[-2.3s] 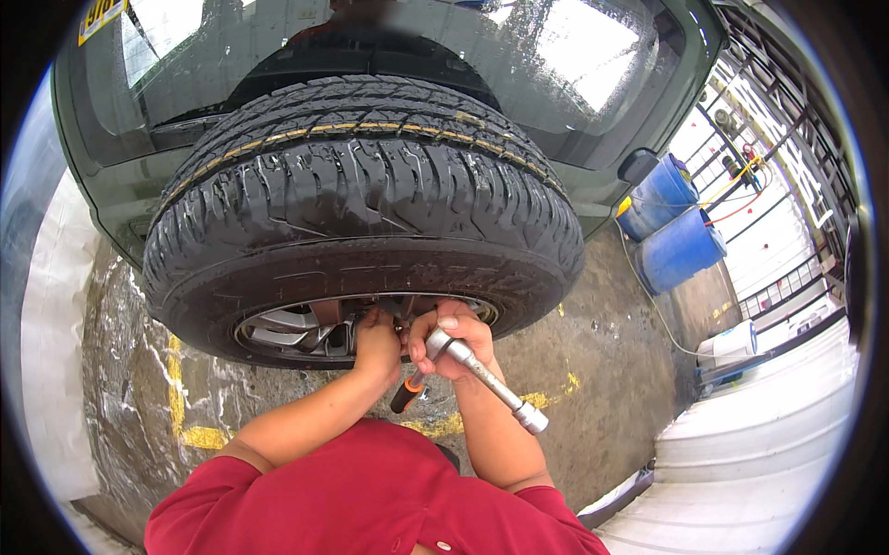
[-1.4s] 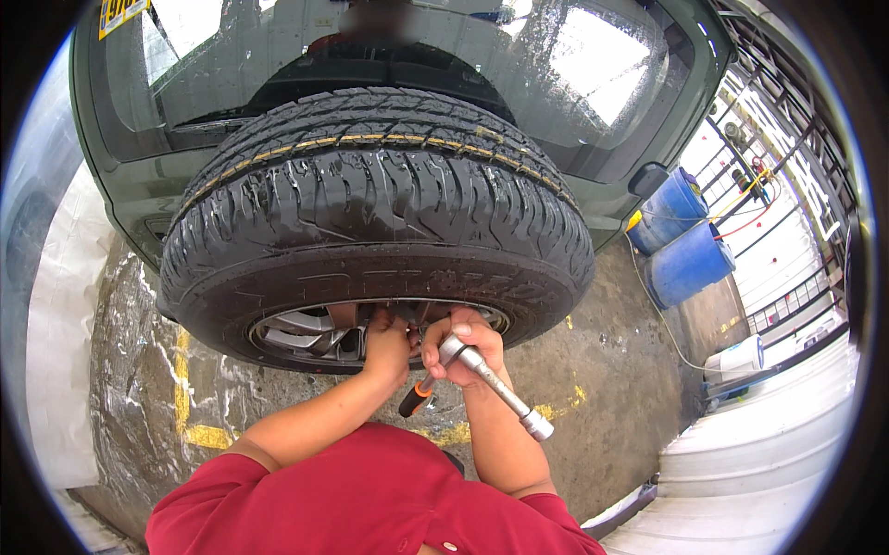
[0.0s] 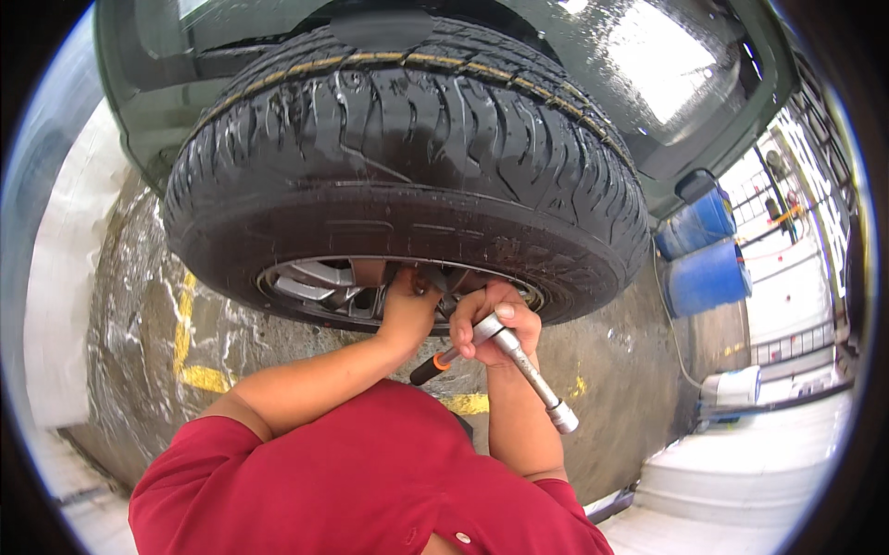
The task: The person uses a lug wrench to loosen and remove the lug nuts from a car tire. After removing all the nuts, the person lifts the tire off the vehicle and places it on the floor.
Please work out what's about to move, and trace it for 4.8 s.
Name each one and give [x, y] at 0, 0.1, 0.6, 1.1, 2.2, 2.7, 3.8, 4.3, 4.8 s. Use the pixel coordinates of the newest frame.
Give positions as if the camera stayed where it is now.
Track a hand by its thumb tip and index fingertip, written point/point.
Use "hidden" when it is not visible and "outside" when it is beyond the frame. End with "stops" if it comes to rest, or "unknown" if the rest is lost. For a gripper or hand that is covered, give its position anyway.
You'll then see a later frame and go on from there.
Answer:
black spare tire on alloy rim: [406, 194] [406, 194] [406, 194] [406, 194] [406, 194] [398, 201] [410, 234] [460, 381] [587, 474]
socket wrench with orange and black handle: [501, 340] [504, 336] [509, 328] [510, 329] [512, 331] [512, 327] [498, 412] [476, 538] outside
chrome lug nuts: hidden hidden [419, 285] [419, 285] [437, 299] [348, 344] [364, 346] [368, 490] [519, 533]
left hand: [431, 278]/[430, 271] [426, 277]/[429, 263] [425, 276]/[423, 271] [422, 270]/[420, 268] [424, 278]/[437, 280] [350, 315]/[362, 297] [359, 349]/[389, 322] [381, 497]/[415, 467] [533, 526]/[535, 521]
right hand: [510, 310]/[470, 323] [509, 307]/[465, 316] [508, 292]/[494, 325] [508, 294]/[494, 319] [510, 296]/[503, 325] [515, 297]/[499, 324] [510, 390]/[467, 400] [472, 524]/[454, 525] outside

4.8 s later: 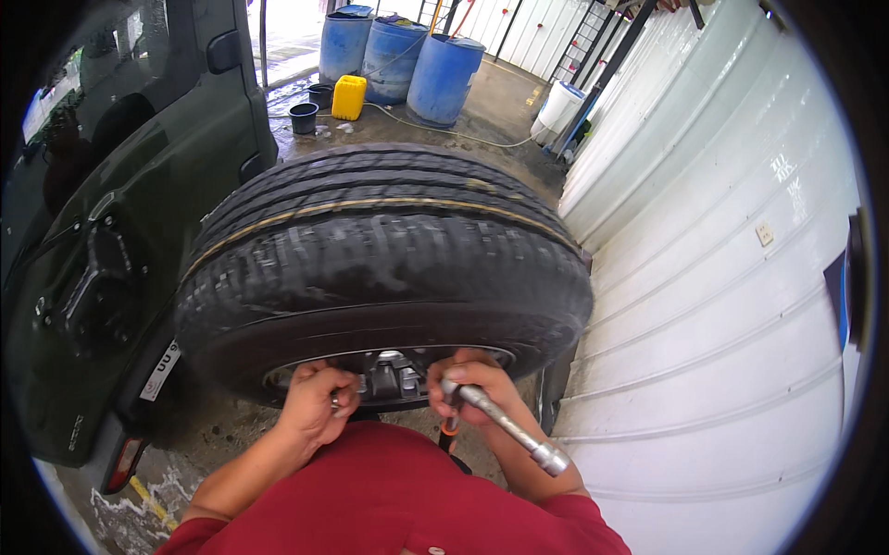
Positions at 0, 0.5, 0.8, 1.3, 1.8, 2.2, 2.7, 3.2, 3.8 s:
black spare tire on alloy rim: [385, 284] [485, 168] [507, 144] [524, 110] [530, 93] [529, 90] [540, 76] [537, 88] [529, 103]
socket wrench with orange and black handle: [471, 397] [545, 229] [544, 183] [541, 119] [532, 93] [535, 85] [541, 73] [537, 80] [526, 93]
chrome lug nuts: [342, 397] [487, 199] [507, 159] [516, 109] [517, 88] hidden hidden hidden hidden
left hand: [347, 377]/[335, 372] [481, 198]/[490, 195] [505, 155]/[513, 158] [516, 110]/[513, 108] [517, 88]/[516, 86] [517, 84]/[515, 81] [532, 71]/[531, 70] [526, 77]/[526, 76] [520, 94]/[520, 93]
right hand: [453, 371]/[457, 384] [548, 220]/[541, 216] [547, 178]/[543, 179] [546, 122]/[542, 117] [534, 95]/[531, 94] [536, 85]/[531, 88] [544, 75]/[541, 75] [539, 81]/[534, 80] [527, 95]/[527, 95]

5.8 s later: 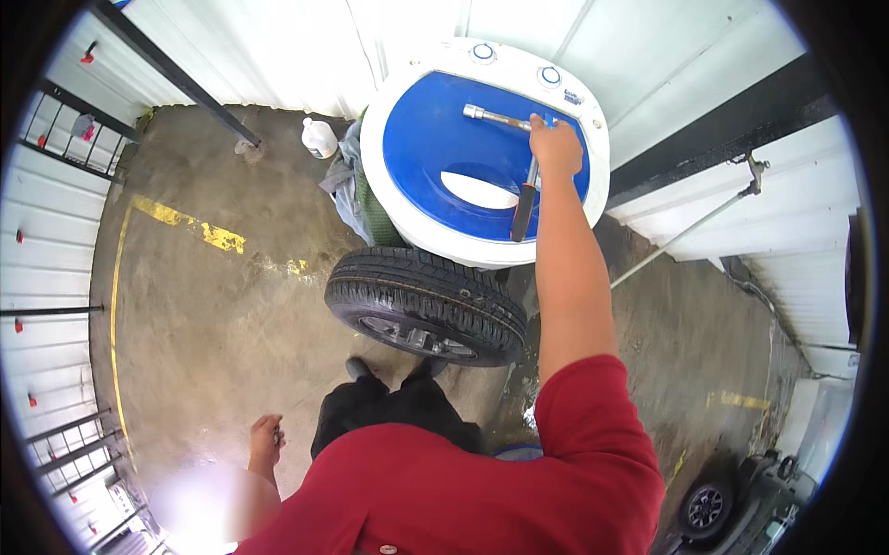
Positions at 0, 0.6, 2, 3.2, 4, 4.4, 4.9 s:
left hand: [273, 426]/[275, 428] [491, 167]/[499, 167] [419, 385]/[413, 375] [672, 333]/[672, 329] [729, 464]/[729, 463] [695, 467]/[695, 463] outside
right hand: [538, 117]/[557, 130] [476, 467]/[484, 466] [448, 508]/[458, 502] [697, 494]/[695, 492] [628, 511]/[624, 509] outside outside

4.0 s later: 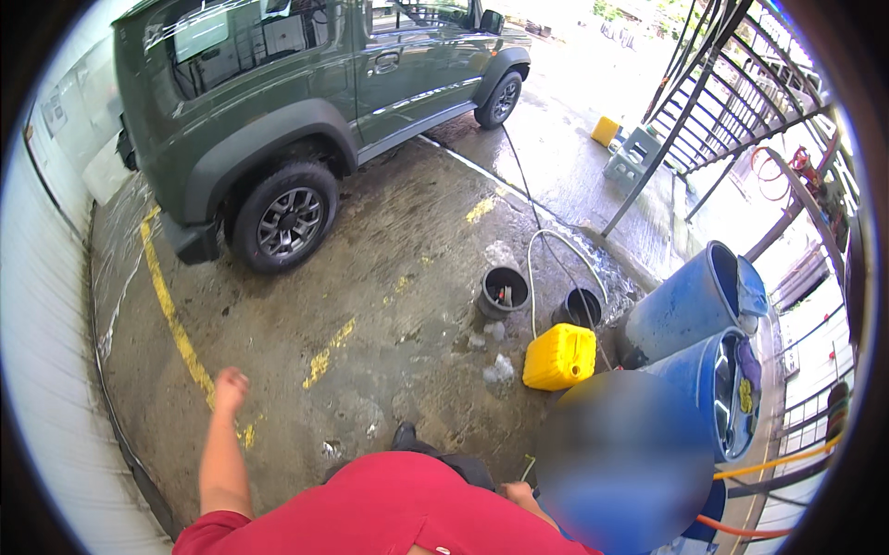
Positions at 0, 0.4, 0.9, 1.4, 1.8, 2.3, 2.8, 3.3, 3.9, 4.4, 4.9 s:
left hand: [241, 385]/[237, 377] [304, 388]/[299, 389] [420, 146]/[420, 146] [454, 165]/[451, 166] [529, 122]/[526, 124] [530, 118]/[525, 121] [555, 93]/[549, 93] [541, 80]/[535, 83] [511, 59]/[507, 61] [502, 54]/[497, 56] [455, 22]/[447, 21]
right hand: [501, 482]/[502, 485] [506, 323]/[510, 323] [513, 315]/[513, 323] [569, 193]/[571, 201] [569, 216]/[569, 218] [614, 149]/[615, 151] [603, 116]/[604, 119] [589, 95]/[590, 97] [555, 70]/[555, 72] [535, 56]/[535, 57] [512, 42]/[512, 43]

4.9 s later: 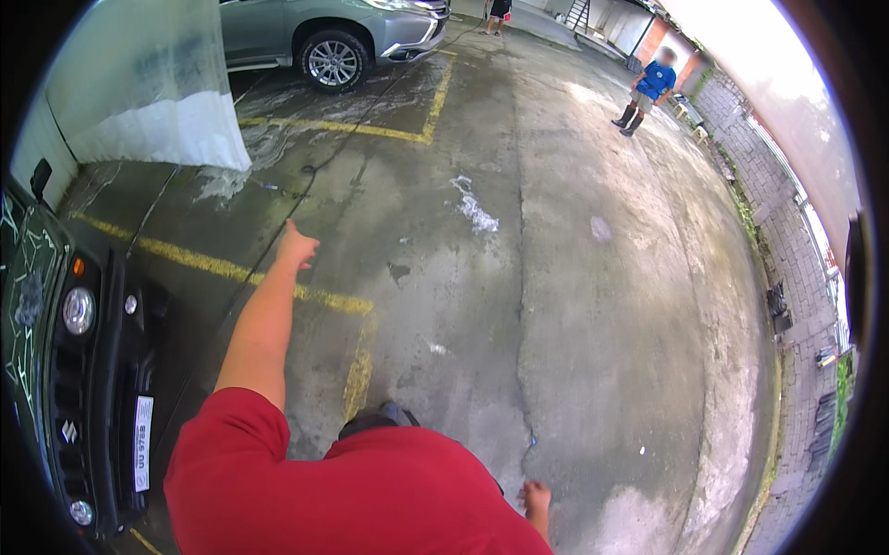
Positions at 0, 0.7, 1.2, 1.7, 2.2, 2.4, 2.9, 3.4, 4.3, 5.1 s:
left hand: [317, 248]/[290, 225] [466, 268]/[462, 268] [515, 189]/[513, 196] [554, 137]/[549, 140] [559, 115]/[555, 119] [554, 112]/[549, 116] [556, 73]/[553, 76] [536, 72]/[534, 75] [514, 35]/[512, 36] [482, 15]/[482, 16]
right hand: [525, 482]/[527, 481] [605, 267]/[606, 267] [599, 241]/[597, 244] [614, 156]/[614, 158] [613, 146]/[615, 150] [608, 136]/[609, 140] [598, 62]/[597, 62] [581, 79]/[582, 82] [544, 52]/[545, 55] [505, 15]/[505, 16]

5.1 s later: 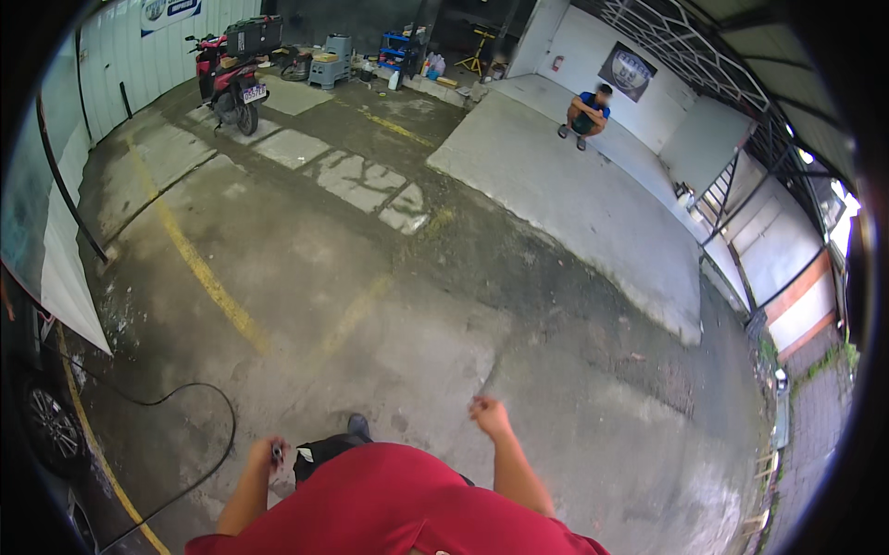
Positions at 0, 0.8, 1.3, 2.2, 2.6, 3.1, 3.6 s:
chrome lug nuts: [276, 452] hidden hidden [422, 93] [414, 73] [397, 61] hidden
left hand: [282, 435]/[284, 440] [433, 74]/[434, 68] [426, 25]/[436, 25] [343, 98]/[338, 102] [356, 68]/[354, 70] [337, 78]/[337, 79] [351, 58]/[348, 61]
right hand: [472, 405]/[475, 397] [435, 147]/[432, 150] [447, 180]/[448, 183] [421, 91]/[421, 93] [413, 71]/[414, 73] [396, 59]/[397, 60] [398, 57]/[402, 59]

